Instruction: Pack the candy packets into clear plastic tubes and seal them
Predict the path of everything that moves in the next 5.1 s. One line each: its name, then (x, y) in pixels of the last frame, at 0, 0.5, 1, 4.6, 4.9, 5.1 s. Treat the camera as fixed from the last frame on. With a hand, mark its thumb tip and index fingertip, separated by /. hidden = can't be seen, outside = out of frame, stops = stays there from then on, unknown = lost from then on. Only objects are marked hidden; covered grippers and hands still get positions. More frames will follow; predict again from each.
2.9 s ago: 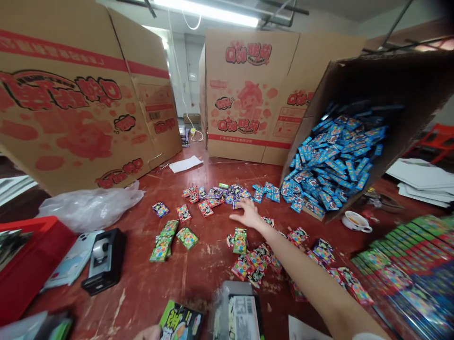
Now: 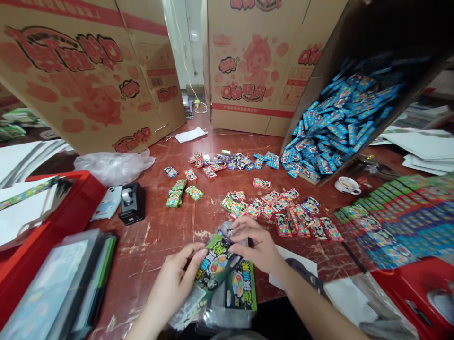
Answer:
clear plastic pack with green and black label: (206, 281) (145, 281) (155, 284) hidden hidden hidden
left hand: (206, 254)/(211, 250) (177, 251)/(182, 258) (179, 256)/(185, 253) unknown
right hand: (228, 253)/(229, 247) (256, 214)/(249, 204) (255, 216)/(254, 206) (225, 147)/(227, 145) (231, 160)/(232, 158) (246, 170)/(245, 167)

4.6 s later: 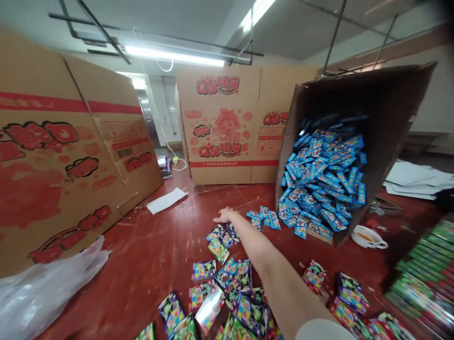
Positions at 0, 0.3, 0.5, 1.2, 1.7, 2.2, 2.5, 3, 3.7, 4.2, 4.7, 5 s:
blue candy packet: hidden hidden (256, 249) outside hidden hidden hidden hidden hidden hidden hidden hidden
right hand: (216, 217)/(218, 213) (227, 233)/(227, 229) (251, 251)/(248, 244) outside unknown

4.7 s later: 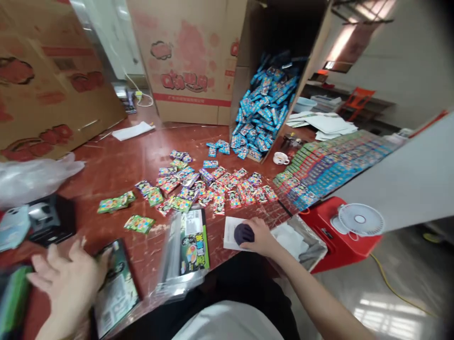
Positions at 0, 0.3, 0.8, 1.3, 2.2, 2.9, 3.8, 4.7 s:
white sticker sheet: (238, 234) (246, 234) (244, 237) (243, 249) (244, 249) (243, 254) (244, 249) (244, 245)
dark purple round slotted plastic piece: (244, 234) (267, 217) (280, 217) (280, 217) (280, 217) (280, 217) (280, 217) (247, 237)
left hand: (123, 237)/(107, 235) (241, 241)/(242, 219) (238, 225)/(241, 223) (234, 232)/(233, 223) (224, 226)/(225, 234) (229, 240)/(221, 248) (228, 228)/(226, 233) (244, 252)/(239, 238)
right hand: (243, 245)/(242, 225) (263, 224)/(262, 208) (250, 229)/(247, 223) (256, 224)/(256, 229) (255, 219)/(255, 224) (257, 229)/(257, 235) (255, 220)/(258, 231) (249, 249)/(245, 231)

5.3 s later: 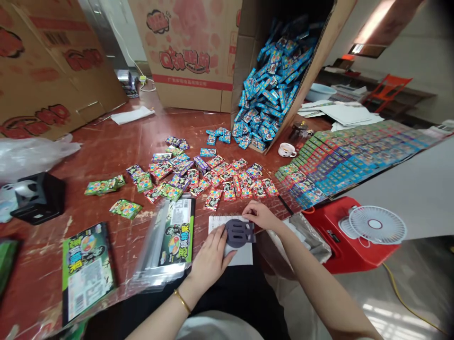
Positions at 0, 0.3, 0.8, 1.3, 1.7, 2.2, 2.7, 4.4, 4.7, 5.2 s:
clear plastic pack with green and black label: (87, 271) (87, 271) (87, 271) (88, 269) (139, 275) outside outside hidden (98, 284) (147, 322)
left hand: (235, 254)/(230, 232) (236, 252)/(231, 232) (236, 253)/(231, 234) (106, 259)/(53, 261) (130, 316)/(85, 278) (156, 299)/(154, 292) (142, 298)/(154, 293) unknown
right hand: (243, 215)/(244, 217) (243, 214)/(234, 204) (250, 211)/(250, 195) (222, 261)/(239, 225) (144, 286)/(184, 221) (170, 279)/(196, 225) (140, 310)/(134, 264) unknown

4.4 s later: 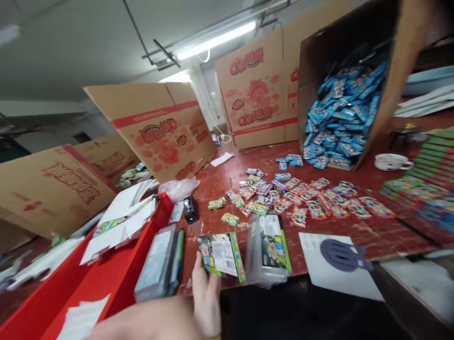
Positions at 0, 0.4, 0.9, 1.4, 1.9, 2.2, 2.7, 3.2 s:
clear plastic pack with green and black label: hidden (232, 256) (287, 268) (288, 320) (278, 314) (288, 335) (290, 338) (297, 336)

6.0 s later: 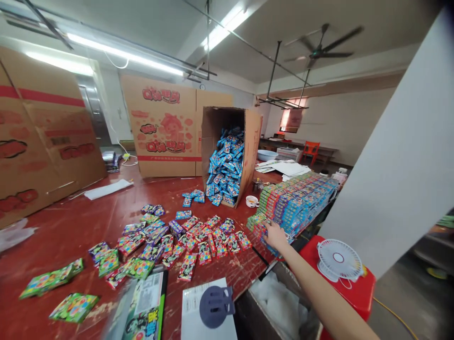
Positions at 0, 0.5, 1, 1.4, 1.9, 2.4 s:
clear plastic pack with green and black label: (144, 312) (144, 312) (144, 312) outside outside outside
right hand: (266, 236)/(263, 223) (279, 243)/(291, 230) (266, 244)/(282, 234) (139, 301)/(141, 293) outside outside

